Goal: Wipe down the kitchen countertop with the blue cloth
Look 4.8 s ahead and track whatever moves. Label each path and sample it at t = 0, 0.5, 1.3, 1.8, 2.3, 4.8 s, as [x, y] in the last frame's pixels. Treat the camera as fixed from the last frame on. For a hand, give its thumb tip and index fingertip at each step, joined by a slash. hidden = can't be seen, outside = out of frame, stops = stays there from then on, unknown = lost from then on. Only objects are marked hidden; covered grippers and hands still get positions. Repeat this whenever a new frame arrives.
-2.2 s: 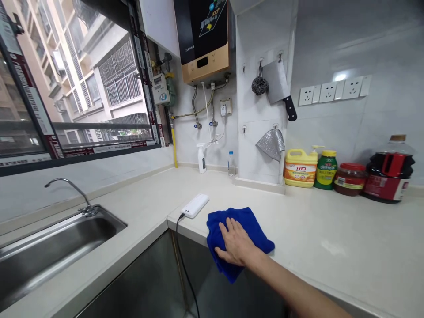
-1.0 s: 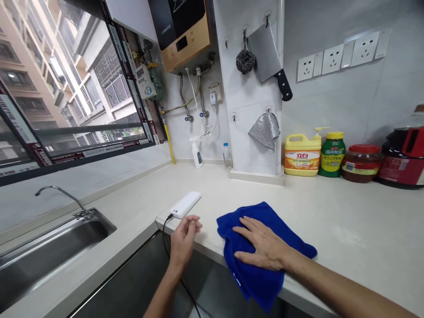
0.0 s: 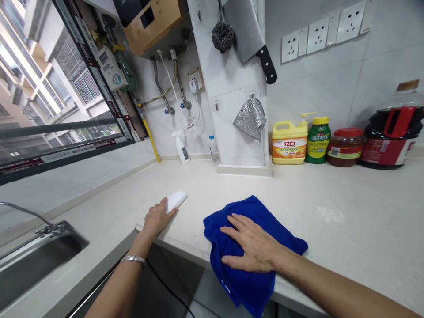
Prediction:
white power bank with black cable: [172, 203] [157, 198] [142, 204] [147, 206] [151, 210] [153, 212]
left hand: [175, 208]/[166, 200] [157, 198]/[155, 201] [137, 203]/[146, 201] [143, 204]/[151, 203] [151, 207]/[155, 207] [148, 206]/[142, 214]

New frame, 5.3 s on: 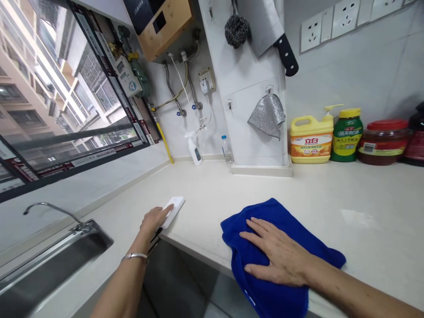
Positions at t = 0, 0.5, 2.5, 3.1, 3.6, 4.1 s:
blue cloth: [276, 254] [275, 250] hidden [225, 206] [354, 288] hidden
left hand: [171, 207]/[163, 213] [172, 213]/[158, 202] [210, 219]/[212, 234] [199, 214]/[208, 226] [203, 216]/[206, 231] [210, 221]/[209, 234]

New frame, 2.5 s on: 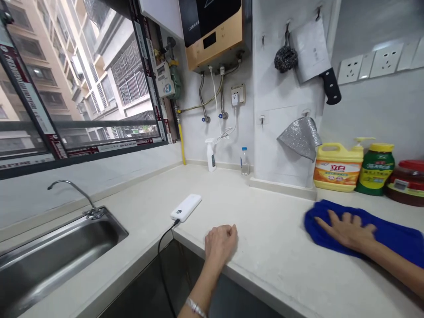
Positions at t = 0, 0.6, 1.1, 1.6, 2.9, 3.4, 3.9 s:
blue cloth: hidden [246, 216] outside hidden [236, 197] [241, 189] [242, 214]
left hand: [233, 226]/[233, 242] [225, 219]/[229, 233] [228, 221]/[228, 238] [234, 228]/[231, 242] [232, 231]/[227, 245] [231, 231]/[228, 245] [229, 221]/[232, 239]

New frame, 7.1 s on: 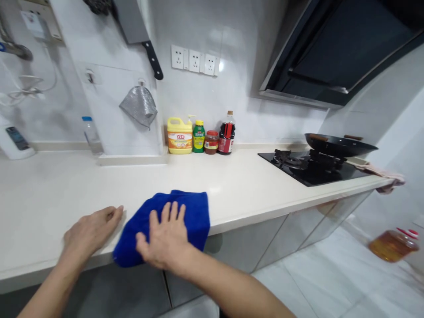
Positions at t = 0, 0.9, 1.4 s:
blue cloth: [167, 224] [282, 202] [248, 191]
left hand: [125, 211]/[116, 218] [98, 215]/[91, 226] [87, 221]/[88, 234]
right hand: [138, 240]/[155, 211] [277, 203]/[271, 193] [230, 182]/[238, 178]

